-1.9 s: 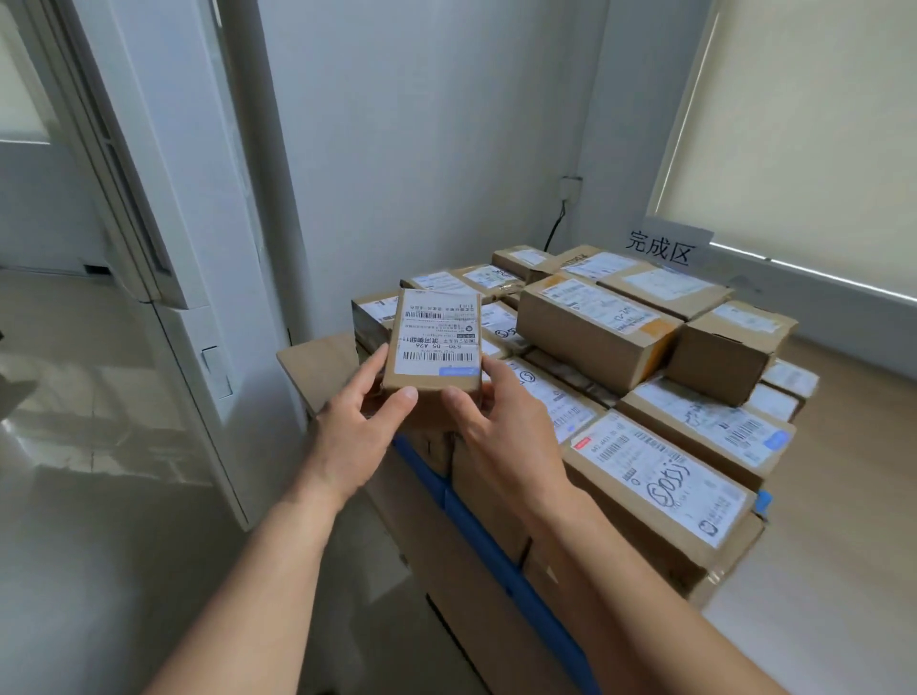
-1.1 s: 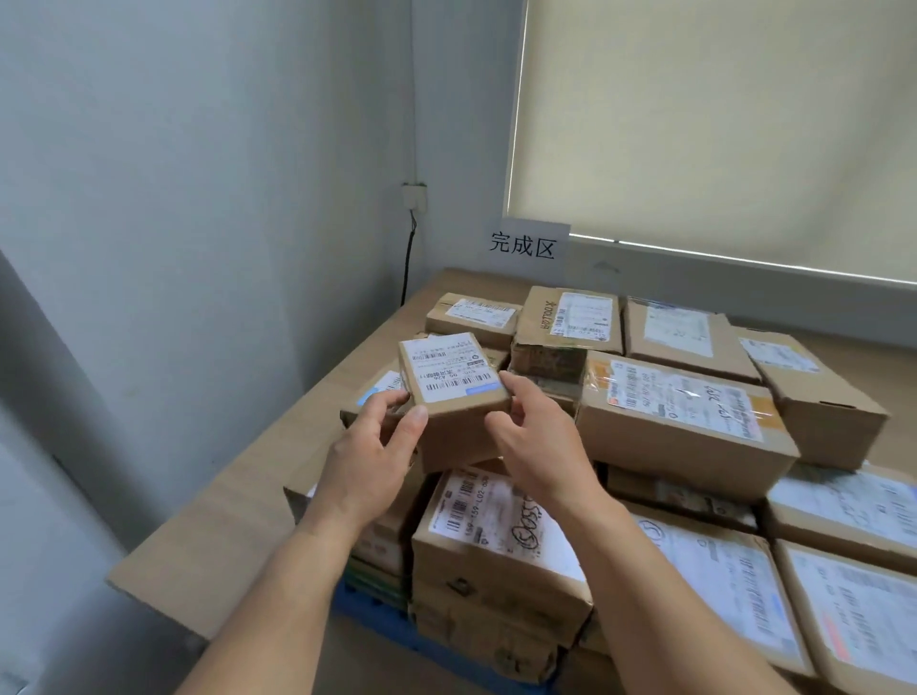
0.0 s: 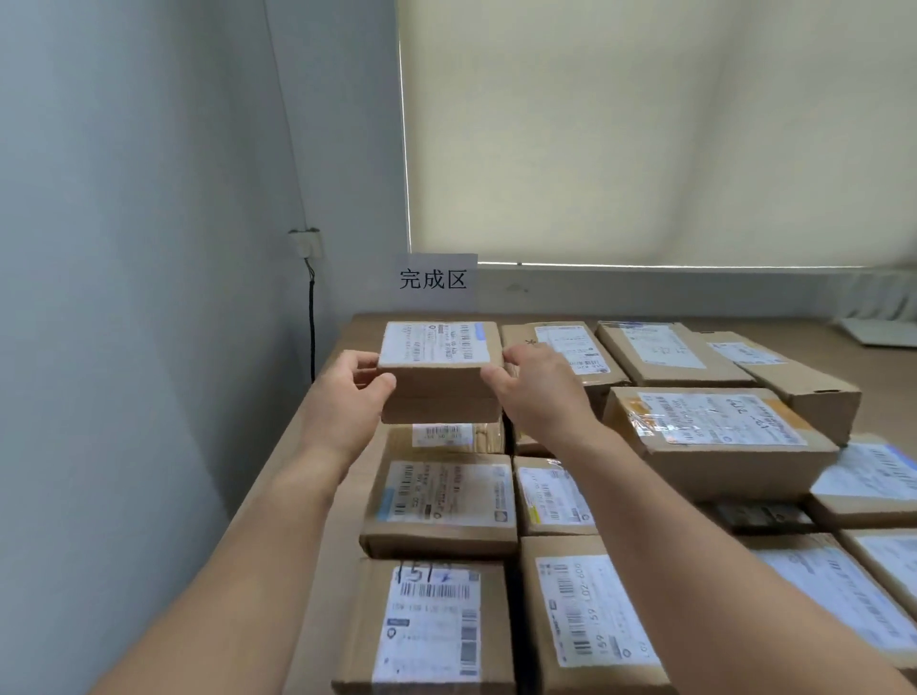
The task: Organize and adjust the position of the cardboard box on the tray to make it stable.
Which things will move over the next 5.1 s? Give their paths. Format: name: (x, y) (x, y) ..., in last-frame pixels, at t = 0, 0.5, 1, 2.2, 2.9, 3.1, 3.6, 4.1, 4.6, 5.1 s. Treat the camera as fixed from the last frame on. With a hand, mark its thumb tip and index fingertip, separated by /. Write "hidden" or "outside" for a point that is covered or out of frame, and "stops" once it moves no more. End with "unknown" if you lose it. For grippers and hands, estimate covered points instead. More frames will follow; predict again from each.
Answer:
small brown box with white and blue label: (440, 368) (459, 387) (480, 386) stops
left hand: (387, 372)/(387, 357) (414, 387)/(417, 373) (464, 370)/(443, 329) outside outside outside outside outside outside outside
right hand: (486, 364)/(498, 382) (510, 382)/(519, 394) (545, 369)/(549, 341) outside outside outside outside outside outside outside

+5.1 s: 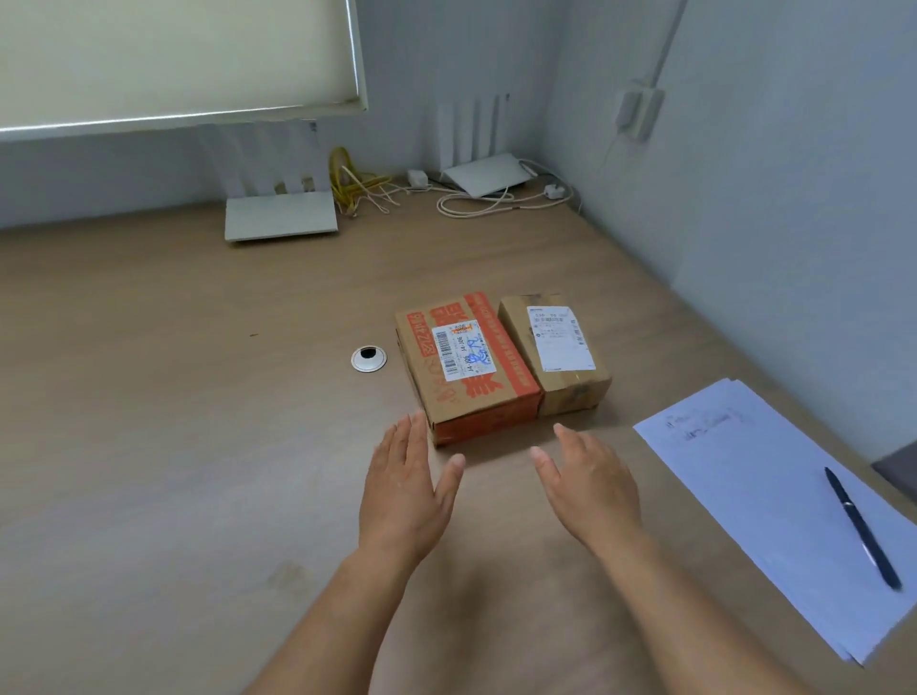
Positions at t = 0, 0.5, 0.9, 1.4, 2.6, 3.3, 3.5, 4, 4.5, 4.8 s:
cardboard box with red print: (466, 364) (464, 362) (470, 361) (477, 413) hidden hidden hidden hidden hidden hidden
left hand: (453, 447)/(411, 400) (441, 394)/(418, 380) (451, 439)/(435, 371) (470, 540)/(438, 446) unknown
right hand: (537, 441)/(558, 414) (522, 373)/(523, 381) (525, 404)/(524, 360) (553, 497)/(546, 406) unknown

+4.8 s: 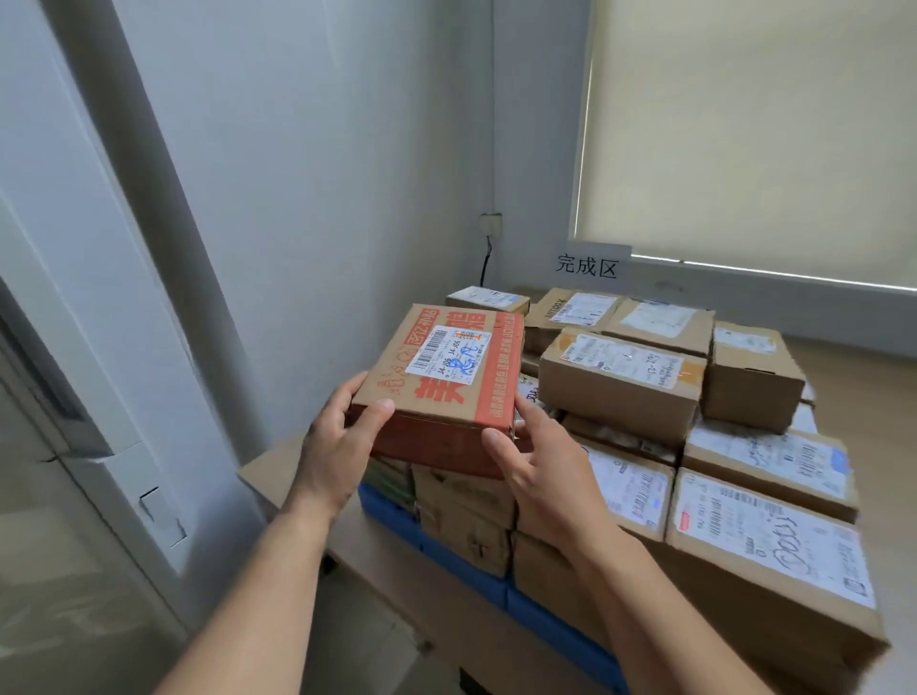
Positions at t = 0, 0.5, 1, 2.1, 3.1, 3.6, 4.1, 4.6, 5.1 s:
cardboard box with red print: (444, 381) (472, 371) (481, 361) stops
left hand: (390, 399)/(381, 369) (415, 375)/(416, 355) (423, 358)/(428, 342) (628, 470)/(615, 418) unknown
right hand: (482, 430)/(490, 383) (477, 403)/(503, 370) (487, 384)/(510, 366) (714, 493)/(735, 463) unknown

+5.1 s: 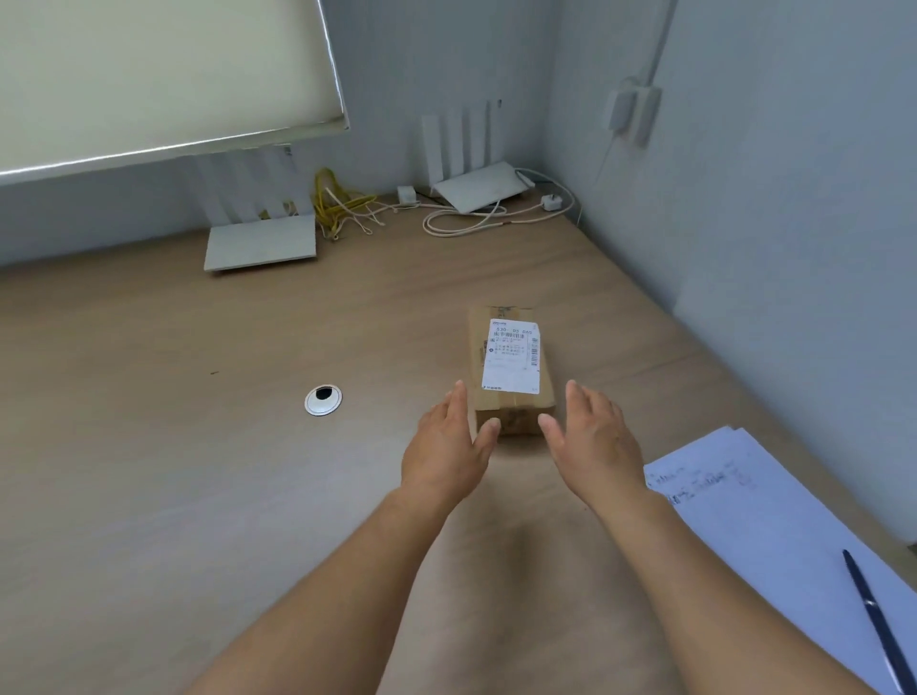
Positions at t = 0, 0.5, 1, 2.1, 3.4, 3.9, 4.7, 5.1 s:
long brown box with white label: (510, 367) (511, 367) (427, 380) hidden hidden hidden hidden hidden
left hand: (492, 414)/(457, 374) (486, 408)/(458, 374) (402, 478)/(389, 402) unknown
right hand: (543, 408)/(573, 372) (540, 405)/(545, 392) (464, 458)/(483, 388) unknown

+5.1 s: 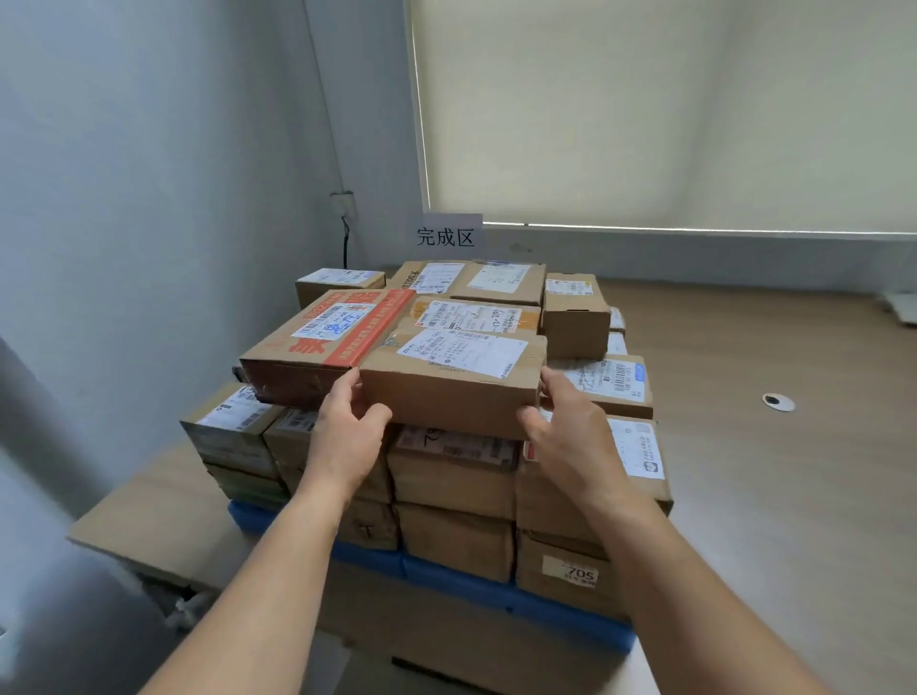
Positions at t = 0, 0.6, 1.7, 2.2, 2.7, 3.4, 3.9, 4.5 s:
long brown box with white label: (453, 374) (437, 385) (448, 385) stops
left hand: (382, 398)/(357, 360) (358, 403)/(338, 371) (315, 473)/(309, 444) (197, 440)/(168, 410) (204, 409)/(216, 390) (222, 487)/(240, 433) (223, 476)/(246, 434) (214, 364)/(249, 365)
right hand: (528, 403)/(526, 367) (500, 421)/(503, 379) (378, 484)/(398, 477) (293, 478)/(319, 471) (277, 449)/(301, 449) (300, 494)/(310, 498) (292, 489)/(302, 495) (233, 474)/(237, 485)

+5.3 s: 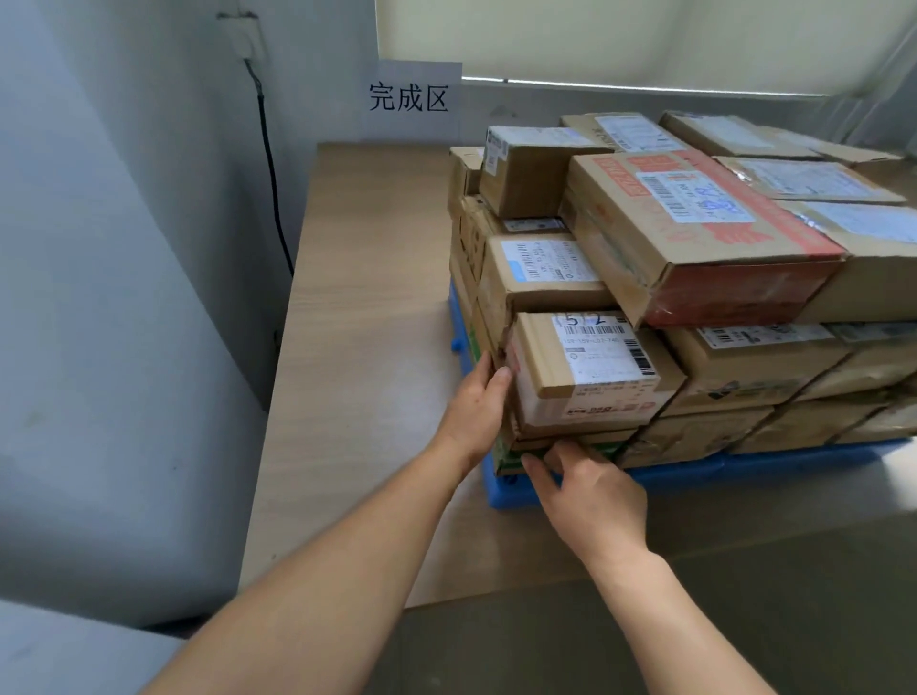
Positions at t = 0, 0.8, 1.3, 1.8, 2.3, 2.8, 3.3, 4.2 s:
left hand: (506, 362)/(503, 337) (514, 296)/(490, 276) (531, 317)/(537, 281) (556, 356)/(506, 324) (684, 437)/(642, 400) outside/(873, 435) outside outside
right hand: (528, 447)/(549, 456) (602, 438)/(626, 476) (607, 403)/(629, 411) (709, 442)/(728, 444) (773, 412)/(757, 401) outside outside outside

